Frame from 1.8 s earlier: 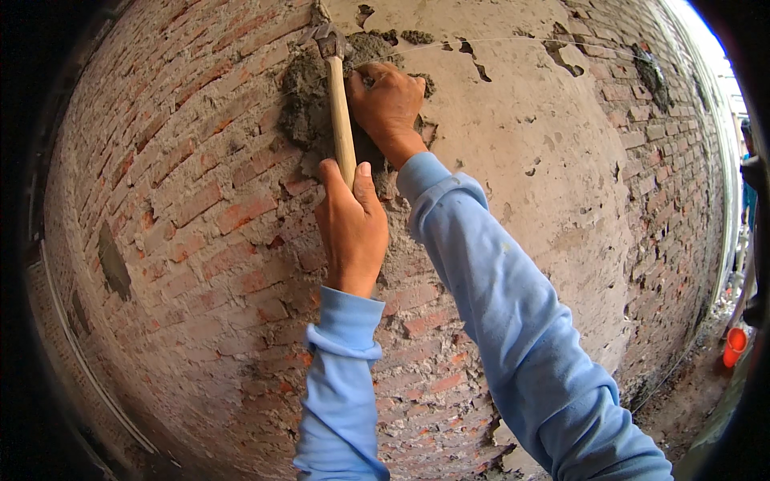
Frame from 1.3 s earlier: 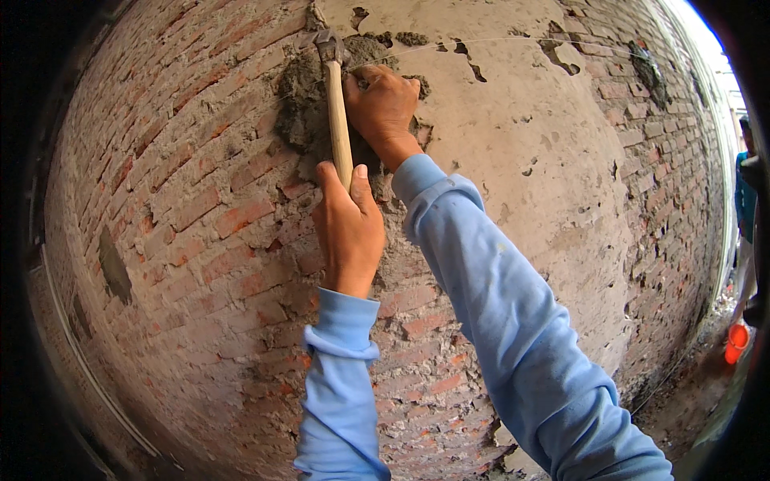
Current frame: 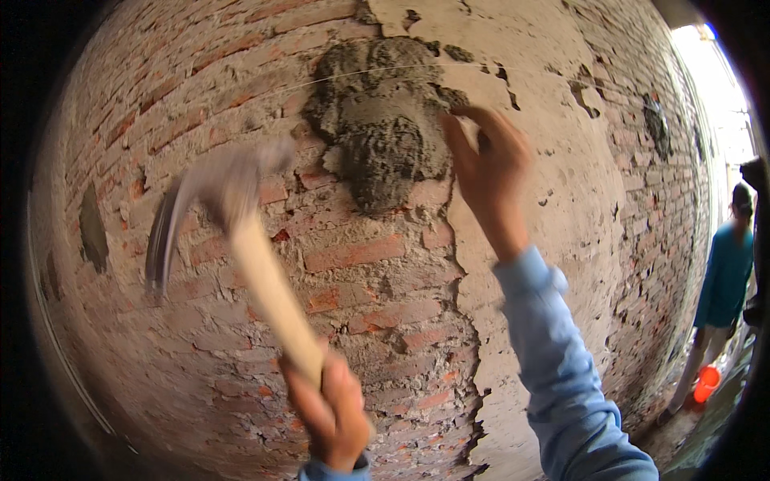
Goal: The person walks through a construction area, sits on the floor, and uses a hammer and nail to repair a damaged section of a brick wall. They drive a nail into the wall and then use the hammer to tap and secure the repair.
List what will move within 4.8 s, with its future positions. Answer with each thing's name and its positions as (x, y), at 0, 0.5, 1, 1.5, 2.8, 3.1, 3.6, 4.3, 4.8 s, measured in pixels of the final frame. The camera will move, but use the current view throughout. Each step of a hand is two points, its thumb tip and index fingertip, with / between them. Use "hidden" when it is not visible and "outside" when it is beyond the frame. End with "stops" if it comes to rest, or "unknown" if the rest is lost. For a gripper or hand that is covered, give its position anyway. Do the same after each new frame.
claw hammer with wooden handle: (262, 274) hidden hidden hidden hidden hidden (353, 431) (255, 166) (287, 134)
thin metal nail: hidden hidden hidden hidden hidden (447, 401) (380, 45) (349, 31) hidden
right hand: (450, 126)/(459, 123) (444, 476)/(454, 471) (471, 476)/(472, 473) (453, 476)/(455, 475) outside (460, 393)/(471, 372) (404, 39)/(408, 33) (366, 48)/(370, 47) (357, 54)/(365, 50)

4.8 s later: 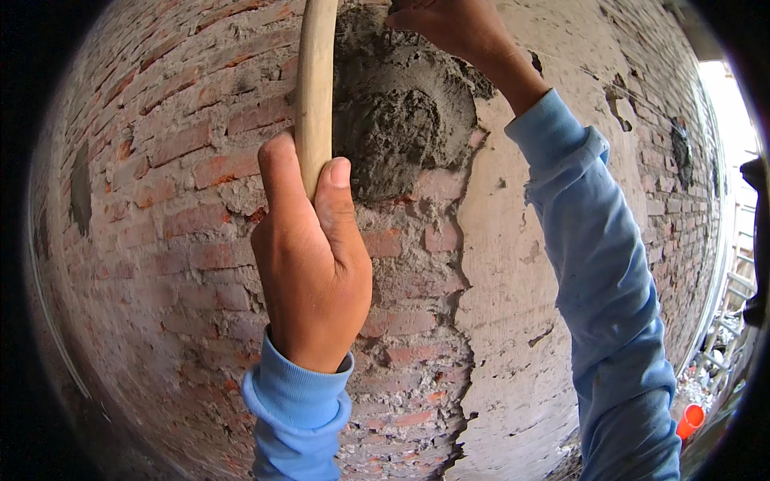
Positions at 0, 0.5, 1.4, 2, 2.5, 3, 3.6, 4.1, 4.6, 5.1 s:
claw hammer with wooden handle: (315, 72) (322, 71) (349, 70) (351, 74) (360, 72) (363, 70) (362, 64) (364, 59) (376, 56) (375, 51)
left hand: (336, 163)/(310, 143) (341, 153)/(313, 133) (362, 141)/(327, 121) (363, 146)/(329, 123) (363, 146)/(339, 133) (362, 144)/(342, 139) (364, 145)/(339, 136) (364, 146)/(339, 134) stops
right hand: (401, 17)/(409, 16) (402, 18)/(411, 17) (409, 17)/(416, 14) (408, 16)/(420, 16) (406, 22)/(418, 21) (420, 32)/(414, 18) (414, 39)/(407, 27) (404, 34)/(411, 21) (403, 41)/(411, 25) (418, 40)/(416, 22)

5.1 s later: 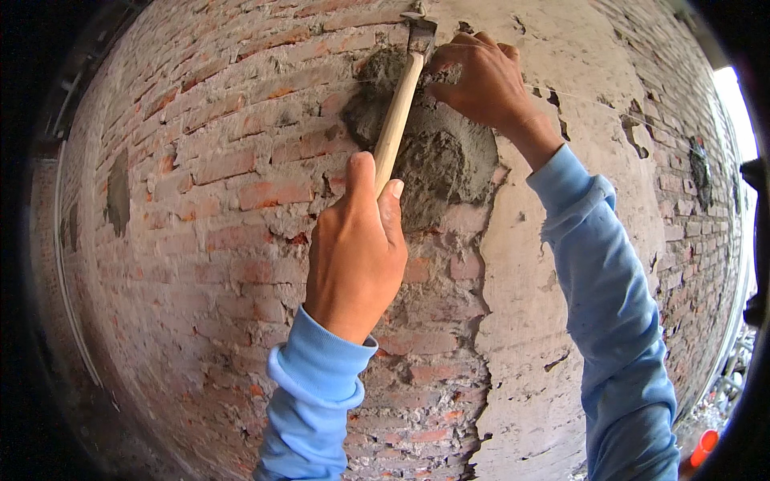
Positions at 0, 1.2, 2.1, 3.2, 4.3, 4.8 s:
claw hammer with wooden handle: (401, 106) (395, 103) (392, 105) (396, 107) (392, 109) (383, 99)

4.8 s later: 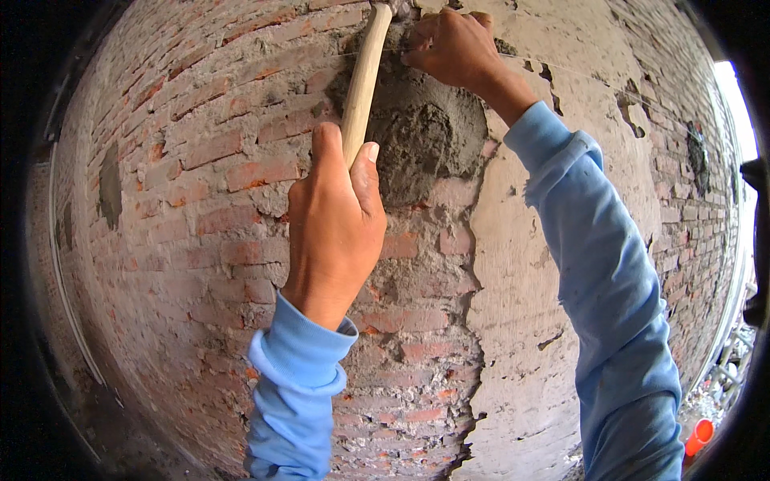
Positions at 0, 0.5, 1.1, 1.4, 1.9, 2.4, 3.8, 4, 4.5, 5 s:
claw hammer with wooden handle: (365, 72) (374, 80) (374, 80) (375, 77) (315, 117) (321, 416) hidden hidden hidden hidden
thin metal nail: hidden hidden hidden hidden (413, 47) hidden (435, 57) (426, 57) stops
left hand: (371, 148)/(349, 152) (374, 145)/(354, 149) (374, 150)/(352, 151) (372, 151)/(350, 151) (334, 217)/(313, 219) (315, 470)/(311, 466) outside outside outside outside
right hand: (427, 54)/(423, 49) (412, 57)/(424, 45) (413, 60)/(420, 48) (413, 58)/(421, 46) (422, 58)/(421, 34) (470, 61)/(461, 36) (463, 33)/(459, 21) (465, 33)/(456, 19) (497, 36)/(480, 16) (488, 57)/(480, 46)

